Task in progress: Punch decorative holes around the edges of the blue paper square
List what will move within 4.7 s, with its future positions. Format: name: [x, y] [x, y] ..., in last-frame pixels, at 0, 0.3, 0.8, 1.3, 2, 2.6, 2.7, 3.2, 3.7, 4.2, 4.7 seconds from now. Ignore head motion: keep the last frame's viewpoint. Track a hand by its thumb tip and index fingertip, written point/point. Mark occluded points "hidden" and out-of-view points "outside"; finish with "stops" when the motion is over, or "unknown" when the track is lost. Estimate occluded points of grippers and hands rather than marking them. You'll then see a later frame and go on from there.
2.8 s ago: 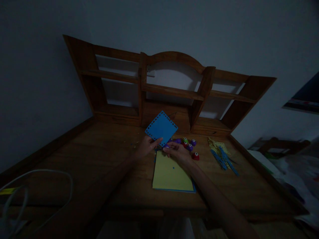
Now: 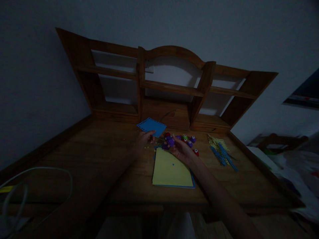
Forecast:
blue paper square: [152, 127] [155, 135] [158, 133] [158, 132] [159, 133] [161, 134] [161, 134] [161, 134] [163, 134] [159, 129] [156, 129]
left hand: [154, 131]/[153, 140] [160, 135]/[158, 145] [162, 136]/[160, 146] [162, 136]/[160, 146] [163, 138]/[160, 148] [164, 141]/[159, 149] [164, 141]/[158, 150] [166, 142]/[160, 151] [164, 138]/[161, 148] [161, 135]/[158, 145] [157, 133]/[156, 141]
right hand: [173, 137]/[169, 138] [173, 138]/[169, 140] [172, 139]/[169, 141] [172, 139]/[169, 142] [172, 140]/[169, 142] [170, 143]/[168, 145] [170, 143]/[168, 145] [168, 144]/[171, 147] [169, 142]/[173, 147] [171, 139]/[167, 146] [175, 136]/[168, 143]

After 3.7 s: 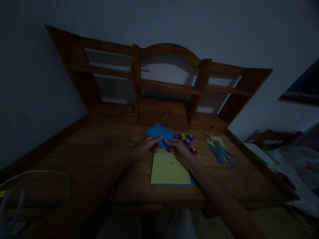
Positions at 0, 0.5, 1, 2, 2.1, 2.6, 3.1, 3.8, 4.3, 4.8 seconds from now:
blue paper square: [160, 133] [157, 129] [153, 129] [154, 130] [154, 130] [151, 129] [153, 120] [142, 123] stops
purple craft punch: [166, 145] [166, 142] [169, 139] [174, 139] [175, 139] [173, 139] [170, 146] [170, 153] stops
red craft punch: [165, 134] [165, 134] [165, 134] [165, 134] [165, 134] [165, 134] [165, 134] [165, 134] [166, 134] [167, 128]
left hand: [161, 137]/[158, 147] [158, 134]/[156, 144] [155, 132]/[153, 141] [156, 133]/[154, 141] [156, 133]/[154, 141] [155, 133]/[154, 141] [156, 132]/[152, 140] [152, 131]/[149, 136] stops
right hand: [166, 141]/[171, 145] [168, 138]/[165, 144] [172, 134]/[166, 142] [174, 134]/[169, 139] [175, 134]/[169, 139] [173, 134]/[172, 138] [166, 148]/[169, 141] [175, 138]/[175, 138] [162, 135]/[167, 134] [165, 128]/[167, 124]

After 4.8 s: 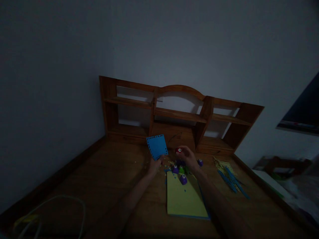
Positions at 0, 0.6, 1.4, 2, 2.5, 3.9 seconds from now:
blue paper square: [157, 147] [158, 147] [171, 147] [174, 148] [170, 144] [177, 147]
red craft punch: [179, 152] [184, 159] [180, 166] stops
left hand: [164, 155]/[161, 159] [165, 156]/[161, 159] [174, 158]/[171, 163] [174, 160]/[173, 163] [173, 159]/[172, 159] [174, 159]/[173, 162]
right hand: [178, 153]/[179, 148] [185, 163]/[184, 155] [180, 171]/[178, 164] [181, 168]/[178, 164] stops

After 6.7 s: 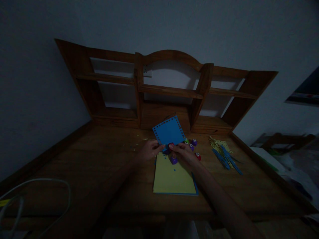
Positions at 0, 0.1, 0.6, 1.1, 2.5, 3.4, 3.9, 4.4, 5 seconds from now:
left hand: [165, 147]/[167, 147] [165, 147]/[167, 146] [165, 148]/[166, 149] [165, 148]/[165, 150] [165, 145]/[162, 152] [162, 141]/[159, 150] [163, 142]/[159, 151] stops

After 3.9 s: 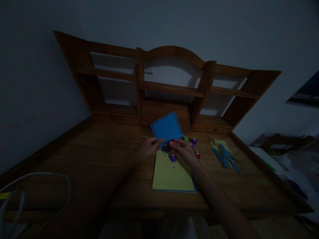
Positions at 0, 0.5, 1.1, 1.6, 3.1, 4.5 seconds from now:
left hand: [163, 140]/[159, 148] [164, 142]/[160, 150] [164, 143]/[159, 150] [165, 143]/[160, 151] [163, 142]/[162, 140] [163, 140]/[162, 143]
right hand: [171, 144]/[172, 146] [172, 143]/[173, 151] [172, 143]/[174, 151] [172, 144]/[173, 152] [168, 150]/[170, 151] [168, 148]/[168, 144]

